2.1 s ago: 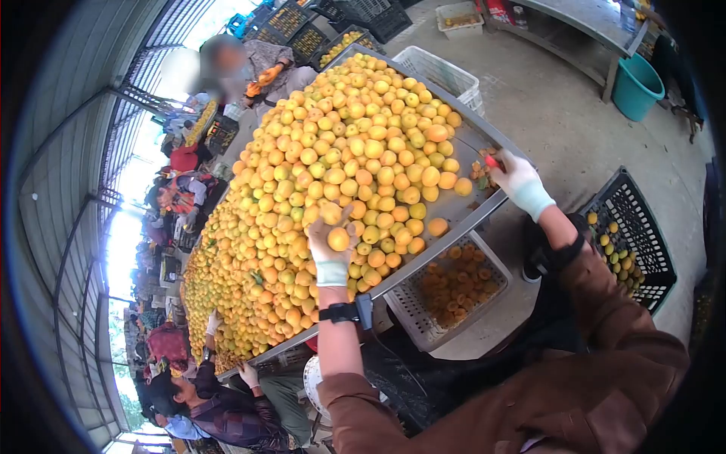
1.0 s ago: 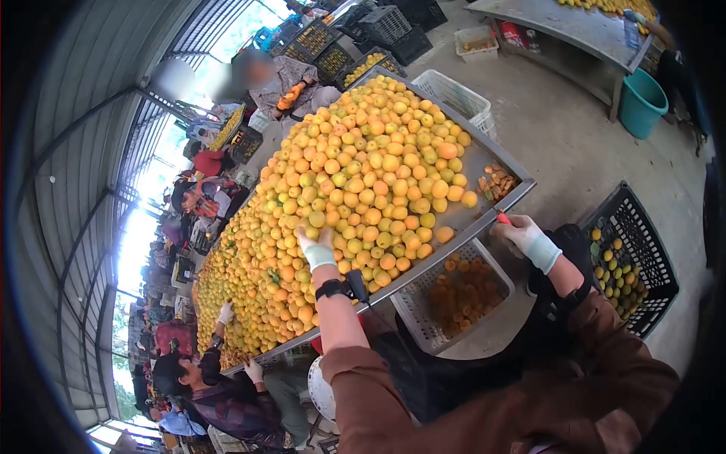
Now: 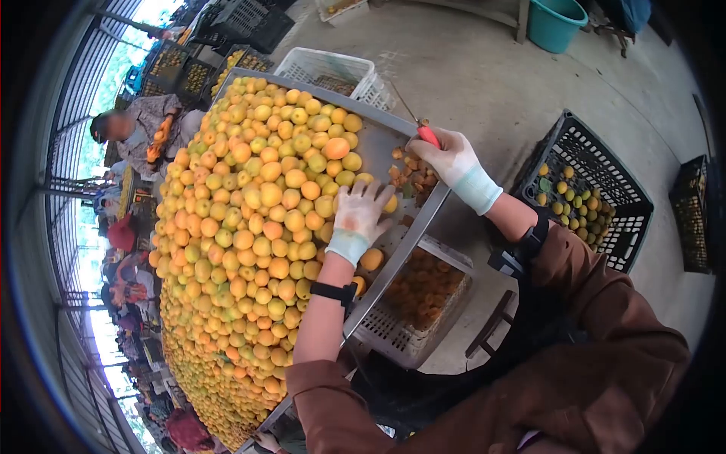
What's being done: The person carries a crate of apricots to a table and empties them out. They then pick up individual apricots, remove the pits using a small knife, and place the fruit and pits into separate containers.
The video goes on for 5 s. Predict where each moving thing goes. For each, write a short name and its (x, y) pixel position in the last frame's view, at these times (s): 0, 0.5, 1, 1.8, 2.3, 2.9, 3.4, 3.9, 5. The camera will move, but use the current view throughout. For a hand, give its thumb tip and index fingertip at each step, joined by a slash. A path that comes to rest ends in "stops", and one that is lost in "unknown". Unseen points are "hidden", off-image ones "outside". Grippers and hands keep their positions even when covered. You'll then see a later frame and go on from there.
small red-handled knife: (420, 125) (409, 129) (411, 165) (401, 177) (399, 193) (397, 263) (355, 238) (356, 236) (361, 234)
yellow apricot: hidden hidden hidden hidden hidden (381, 269) (352, 258) (355, 256) (358, 256)
handful of apricots with a leaf: hidden hidden hidden hidden hidden hidden hidden (193, 357) (212, 337)
left hand: (384, 214)/(383, 184) (305, 218)/(288, 195) (369, 273)/(370, 251) (325, 303)/(309, 288) (298, 275)/(282, 268) (309, 339)/(288, 328) (217, 352)/(211, 350) (188, 357)/(186, 354) (196, 340)/(202, 328)
right hand: (413, 147)/(415, 147) (402, 150)/(405, 153) (405, 185)/(405, 184) (393, 196)/(394, 193) (389, 209)/(389, 209) (388, 252)/(385, 273) (349, 250)/(355, 253) stops

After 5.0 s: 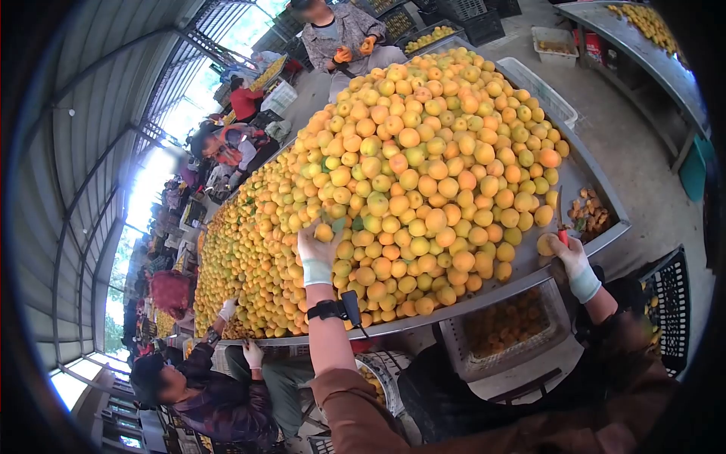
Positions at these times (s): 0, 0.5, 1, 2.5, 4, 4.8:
small red-handled knife: (561, 228) (564, 228) (563, 231) (584, 244) (584, 242) (588, 240)
yellow apricot: (547, 244) (549, 242) (549, 247) (569, 260) (570, 258) (573, 254)
handful of apricots with a leaf: (326, 232) (363, 226) (339, 239) hidden hidden (483, 276)
left hand: (308, 222)/(319, 216) (383, 235)/(360, 224) (338, 214)/(342, 212) (443, 248)/(426, 245) (437, 257)/(427, 253) (494, 276)/(478, 271)
right hand: (552, 237)/(545, 243) (554, 237)/(546, 245) (555, 239)/(548, 247) (574, 255)/(564, 261) (577, 254)/(565, 260) (580, 252)/(567, 259)

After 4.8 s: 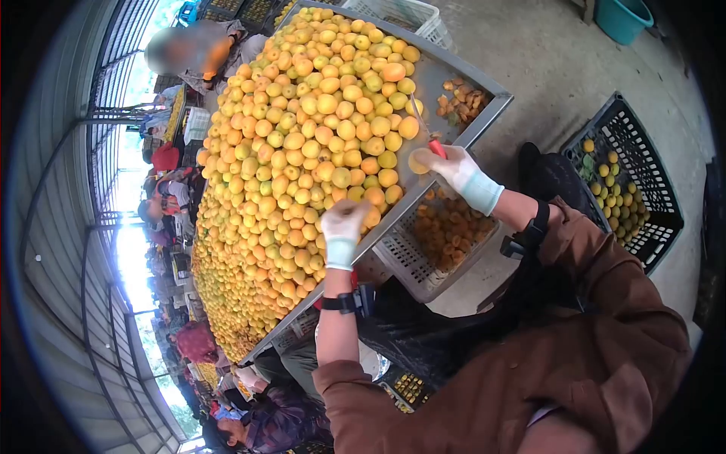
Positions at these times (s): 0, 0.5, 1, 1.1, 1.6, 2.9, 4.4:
small red-handled knife: (432, 140) (439, 133) (435, 136) (438, 135) (430, 136) (404, 114) (382, 149)
yellow apricot: (420, 161) (425, 155) (423, 158) (425, 156) (422, 158) hidden (355, 166)
handful of apricots with a leaf: (357, 213) (300, 213) (275, 214) (270, 214) (246, 214) hidden (263, 196)
left hand: (366, 210)/(353, 210) (317, 212)/(299, 216) (366, 200)/(357, 201) (366, 197)/(355, 198) (227, 207)/(238, 195) (270, 167)/(253, 171) (245, 181)/(253, 176)
right hand: (420, 158)/(421, 167) (426, 146)/(429, 160) (423, 150)/(425, 160) (426, 147)/(427, 154) (421, 148)/(425, 160) (414, 131)/(418, 121) (355, 160)/(353, 157)

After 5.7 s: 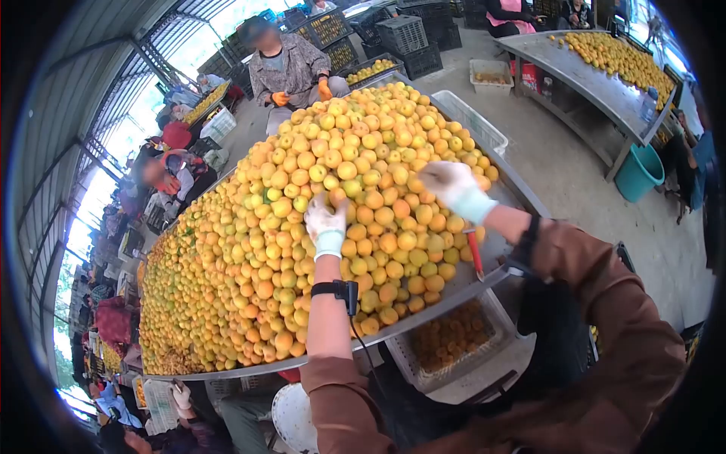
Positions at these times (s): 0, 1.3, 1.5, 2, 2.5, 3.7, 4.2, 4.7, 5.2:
handful of apricots with a leaf: (336, 201) (325, 199) (324, 199) (302, 231) (313, 254) hidden hidden hidden hidden
left hand: (345, 202)/(325, 195) (327, 208)/(318, 191) (323, 203)/(314, 195) (287, 213)/(303, 208) (304, 234)/(313, 230) (653, 290)/(655, 263) (393, 189)/(380, 181) (368, 215)/(360, 206) (370, 198)/(360, 185)
right hand: (427, 182)/(426, 180) (360, 175)/(359, 175) (359, 174)/(358, 175) (365, 177)/(361, 175) (362, 179)/(359, 178) (651, 287)/(639, 280) (589, 219)/(585, 215) (381, 180)/(382, 178) (377, 196)/(370, 187)

